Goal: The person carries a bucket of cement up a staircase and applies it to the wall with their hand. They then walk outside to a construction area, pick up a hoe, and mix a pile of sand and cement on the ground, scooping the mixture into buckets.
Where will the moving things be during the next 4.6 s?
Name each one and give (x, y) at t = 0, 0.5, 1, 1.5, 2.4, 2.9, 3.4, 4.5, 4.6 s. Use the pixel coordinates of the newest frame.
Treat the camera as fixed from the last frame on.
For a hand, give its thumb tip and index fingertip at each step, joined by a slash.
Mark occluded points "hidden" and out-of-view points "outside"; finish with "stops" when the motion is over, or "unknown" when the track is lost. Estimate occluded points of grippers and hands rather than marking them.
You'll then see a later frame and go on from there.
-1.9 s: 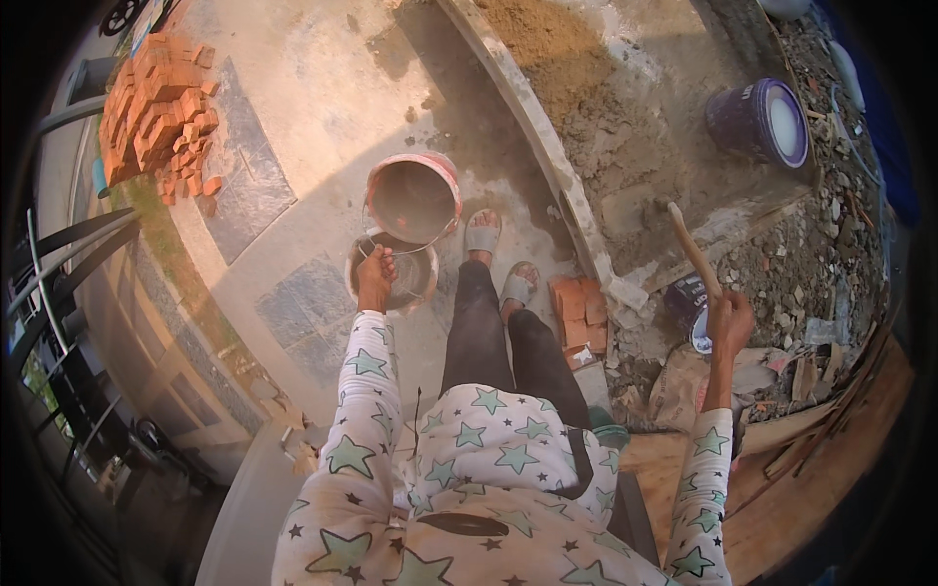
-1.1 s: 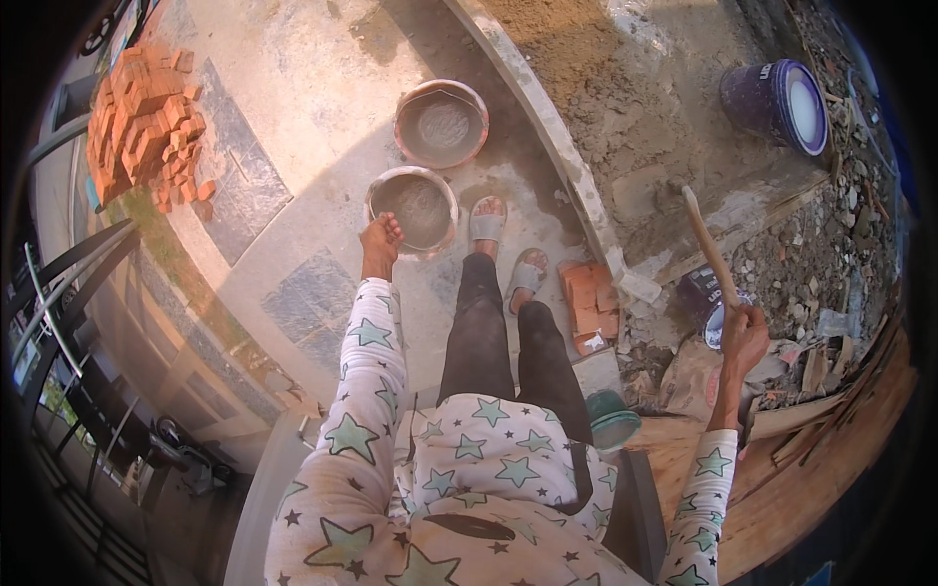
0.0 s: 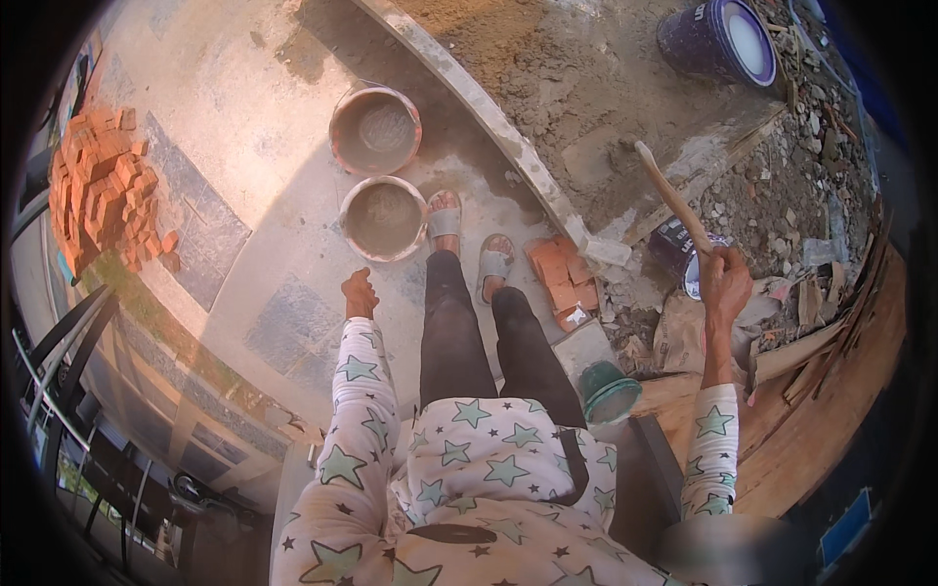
wooden-handled hoe: (671, 196) (684, 197) (698, 199) (674, 197) (674, 197) (674, 195) (648, 195) (603, 127) (599, 131)
left hand: (370, 265)/(369, 271) (393, 229)/(392, 230) (455, 177)/(449, 182) (486, 191)/(473, 190) (708, 137)/(702, 144) (666, 128)/(662, 127) (678, 199)/(663, 207) (650, 146)/(640, 144) (644, 149)/(633, 146)
right hand: (723, 261)/(721, 255) (718, 252)/(717, 247) (722, 244)/(725, 236) (711, 264)/(703, 253) (760, 221)/(755, 220) (729, 224)/(733, 209) (708, 251)/(696, 230) (610, 242)/(616, 227) (608, 242)/(613, 227)

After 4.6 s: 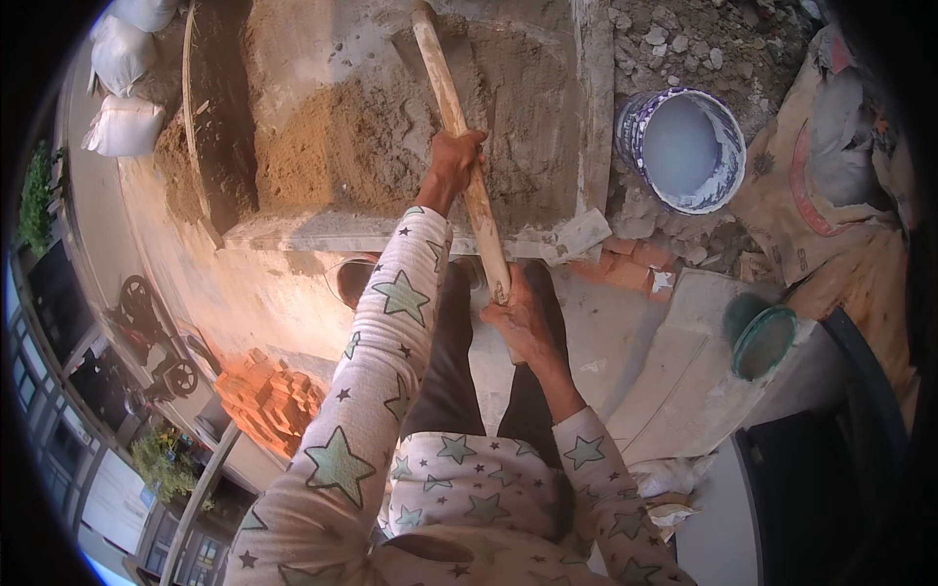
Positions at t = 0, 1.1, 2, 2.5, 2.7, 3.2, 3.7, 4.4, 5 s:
wooden-handled hoe: (462, 149) (523, 235) (427, 109) (474, 184) (483, 206) (488, 241) (465, 242) (497, 259) (504, 219)
left hand: (486, 132)/(480, 139) (554, 248)/(547, 249) (451, 97)/(446, 102) (493, 204)/(489, 211) (504, 236)/(500, 241) (493, 234)/(492, 244) (433, 183)/(440, 191) (530, 253)/(517, 256) (523, 204)/(517, 210)
right hand: (493, 306)/(501, 275) (597, 423)/(604, 397) (460, 221)/(460, 200) (475, 346)/(483, 329) (483, 377)/(493, 359) (489, 438)/(501, 402) (510, 521)/(531, 462) (650, 415)/(654, 405) (605, 408)/(611, 399)

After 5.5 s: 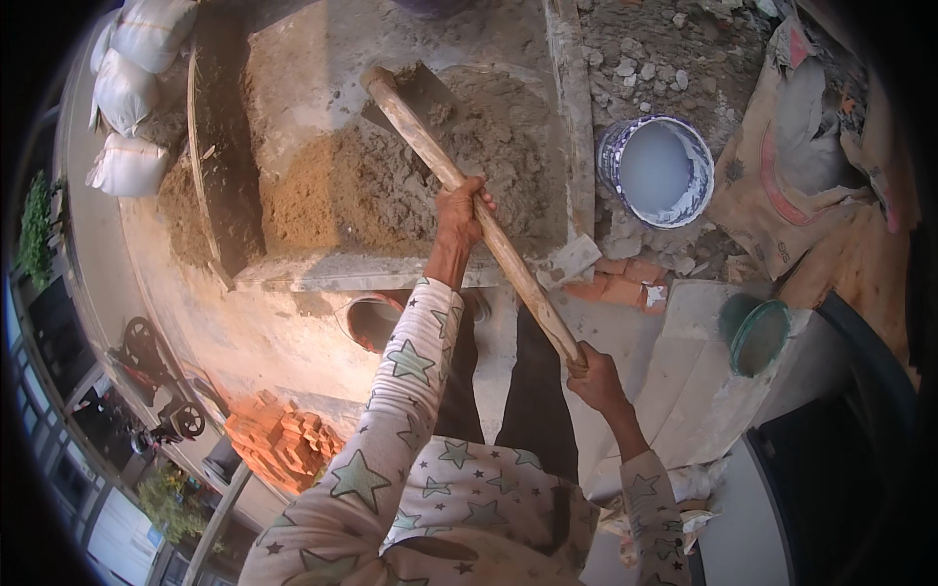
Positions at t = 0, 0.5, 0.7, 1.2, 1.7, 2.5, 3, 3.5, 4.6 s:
wooden-handled hoe: (466, 198) (455, 100) (476, 121) (498, 182) (480, 240) (511, 258) (508, 272) (441, 178) (477, 245)
left hand: (482, 177)/(478, 179) (506, 118)/(501, 124) (522, 150)/(514, 152) (528, 237)/(519, 237) (528, 278)/(520, 277) (509, 217)/(502, 222) (535, 265)/(520, 257) (439, 147)/(432, 146) (505, 255)/(501, 260)
right hand: (573, 375)/(577, 358) (512, 188)/(514, 173) (518, 229)/(521, 214) (487, 312)/(497, 301) (482, 373)/(493, 352) (659, 454)/(664, 430) (651, 412)/(652, 397) (583, 374)/(588, 348) (546, 383)/(553, 355)

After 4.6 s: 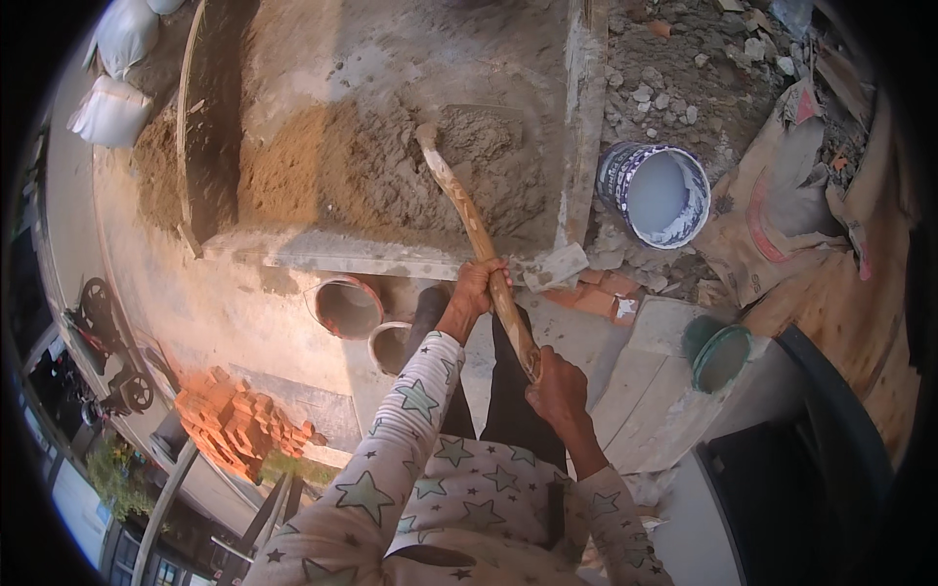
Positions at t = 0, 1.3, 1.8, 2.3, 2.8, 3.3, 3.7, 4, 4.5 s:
wooden-handled hoe: (481, 245) (541, 109) (534, 125) (501, 191) (506, 241) (490, 231) (492, 296) (491, 296) (447, 209)
left hand: (505, 259)/(500, 263) (560, 123)/(545, 114) (542, 136)/(534, 139) (522, 204)/(512, 204) (537, 230)/(529, 234) (485, 167)/(482, 182) (525, 291)/(513, 280) (522, 282)/(512, 269) (442, 168)/(437, 164)
right hand: (535, 389)/(545, 362) (539, 246)/(544, 229) (512, 273)/(518, 260) (460, 354)/(475, 344) (521, 444)/(534, 419) (601, 497)/(609, 460) (608, 418)/(608, 407) (607, 416)/(607, 405) (577, 391)/(582, 367)

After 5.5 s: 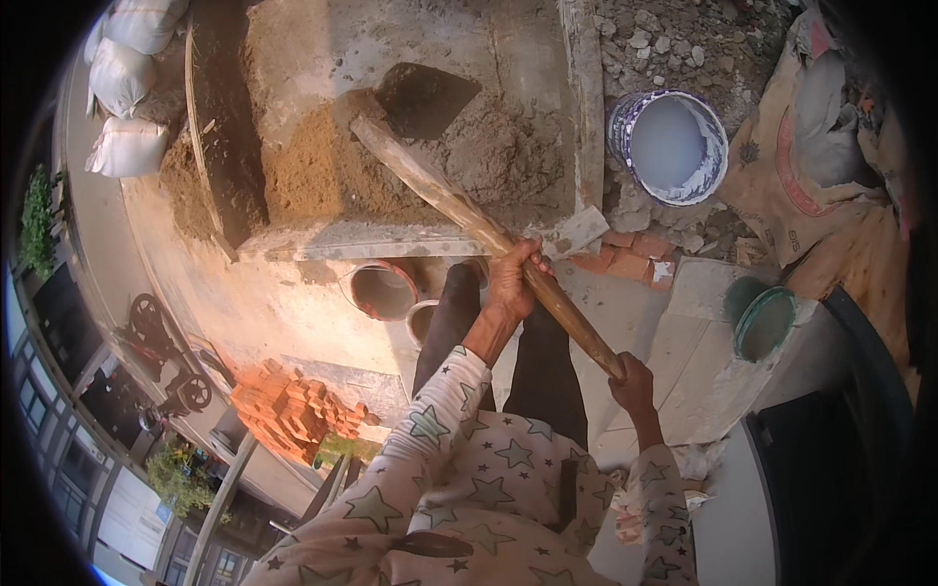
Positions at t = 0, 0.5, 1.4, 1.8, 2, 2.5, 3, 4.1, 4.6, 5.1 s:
wooden-handled hoe: (495, 242) (492, 205) (463, 276) (347, 370) (332, 403) (384, 342) (391, 348) (542, 190) (507, 222) (500, 232)
left hand: (537, 240)/(528, 243) (509, 181)/(504, 188) (486, 196)/(494, 201) (355, 277)/(372, 278) (331, 328)/(345, 330) (380, 321)/(384, 321) (381, 333)/(383, 334) (583, 213)/(562, 208) (540, 251)/(536, 260) (533, 258)/(533, 268)
right hand: (614, 377)/(619, 362) (540, 408)/(543, 377) (548, 547)/(561, 499) outside/(493, 582) outside/(466, 566) (513, 333)/(495, 315) (526, 300)/(515, 293) (572, 333)/(576, 314) (500, 361)/(510, 340) (488, 373)/(501, 353)

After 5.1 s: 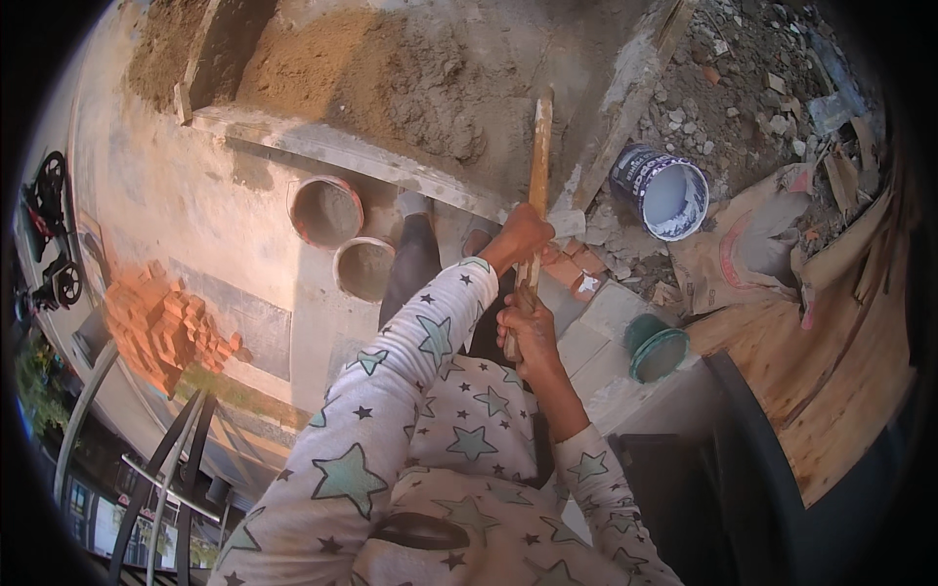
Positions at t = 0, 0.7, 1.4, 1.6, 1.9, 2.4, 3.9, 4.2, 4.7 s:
wooden-handled hoe: (538, 198) (523, 197) (556, 209) (545, 213) (447, 224) (322, 335) (357, 278) (379, 294) (480, 151)
left hand: (544, 231)/(540, 240) (527, 233)/(520, 236) (597, 224)/(590, 228) (570, 186)/(572, 193) (444, 140)/(456, 148) (317, 260)/(325, 263) (337, 265)/(337, 270) (363, 272)/(358, 275) (494, 126)/(478, 119)
right hand: (499, 318)/(509, 304) (460, 314)/(471, 297) (585, 362)/(575, 331) (603, 410)/(591, 359) (565, 564)/(599, 476) (513, 570)/(502, 504) (567, 240)/(557, 233) (605, 333)/(601, 318) (551, 374)/(556, 354)

